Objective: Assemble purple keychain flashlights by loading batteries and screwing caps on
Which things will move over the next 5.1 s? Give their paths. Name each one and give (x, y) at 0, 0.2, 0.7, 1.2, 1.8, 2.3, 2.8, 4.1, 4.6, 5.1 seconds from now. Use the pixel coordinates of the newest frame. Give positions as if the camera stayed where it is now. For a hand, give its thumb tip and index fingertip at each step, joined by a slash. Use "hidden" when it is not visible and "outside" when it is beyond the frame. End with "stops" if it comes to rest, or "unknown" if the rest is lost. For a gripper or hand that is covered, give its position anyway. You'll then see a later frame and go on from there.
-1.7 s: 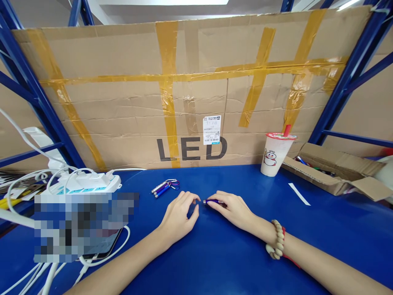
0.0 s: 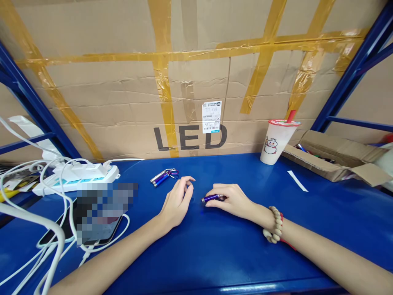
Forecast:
right hand: (205, 204)/(204, 201) (205, 200)/(203, 197) (206, 200)/(203, 196) (206, 199)/(202, 194) (205, 207)/(204, 201) (205, 203)/(203, 198) (205, 202)/(202, 195) (206, 200)/(202, 193) (207, 196)/(203, 193) (207, 194)/(202, 191)

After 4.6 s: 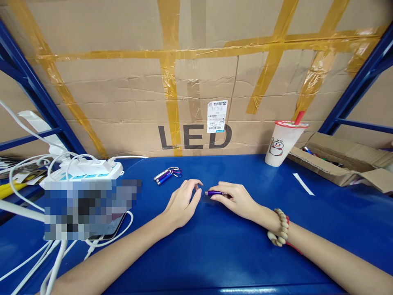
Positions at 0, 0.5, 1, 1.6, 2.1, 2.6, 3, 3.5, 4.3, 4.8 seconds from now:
purple keychain flashlight: (216, 193) (216, 191) (222, 176) (230, 172) stops
left hand: (199, 188)/(203, 187) (200, 189)/(203, 187) (199, 189)/(201, 187) (156, 172)/(139, 165) (139, 170)/(118, 170) (139, 169)/(118, 168) (137, 169)/(113, 170) (132, 169)/(109, 171) (140, 169)/(118, 167) (112, 188)/(86, 183)
right hand: (211, 196)/(207, 192) (211, 193)/(206, 191) (225, 178)/(219, 173) (234, 174)/(227, 169) stops

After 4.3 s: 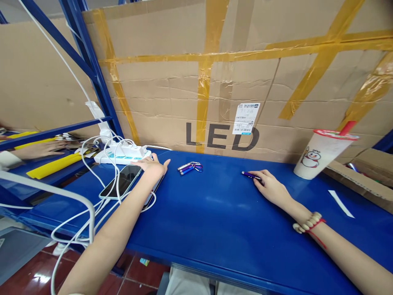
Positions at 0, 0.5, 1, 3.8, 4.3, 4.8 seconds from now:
left hand: (168, 158)/(151, 153) (145, 169)/(127, 162) (139, 176)/(117, 174) (119, 194)/(137, 185) (222, 196)/(220, 186) (222, 187)/(221, 180)

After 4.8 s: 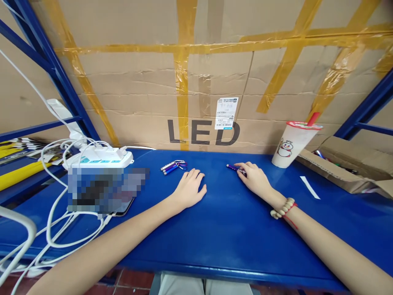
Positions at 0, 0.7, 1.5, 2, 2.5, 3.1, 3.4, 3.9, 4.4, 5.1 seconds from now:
purple keychain flashlight: (235, 168) (244, 162) stops
blue keychain flashlight: (171, 170) (173, 171) (187, 175) (197, 177) (201, 180) (203, 182) (204, 184) (207, 187) (209, 186) (211, 188)
left hand: (204, 184)/(204, 177) (189, 176)/(179, 164) (189, 178)/(196, 175) (196, 180)/(199, 174) (201, 181)/(203, 176) (206, 183)/(206, 182) (210, 184)/(207, 185) (211, 188)/(208, 188) stops
right hand: (239, 171)/(235, 166) (248, 168)/(244, 166) (225, 176)/(221, 174) (224, 180)/(219, 176) (235, 171)/(233, 172) (219, 183)/(220, 184) (223, 180)/(219, 181) (219, 181)/(215, 179) (219, 184)/(213, 183) (216, 188)/(215, 189)

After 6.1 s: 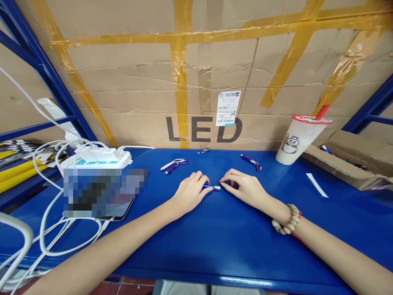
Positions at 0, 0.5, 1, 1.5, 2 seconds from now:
left hand: (213, 187)/(209, 185) (207, 184)/(205, 180) (178, 167)/(167, 162) (190, 169)/(188, 164) (211, 191)/(212, 191)

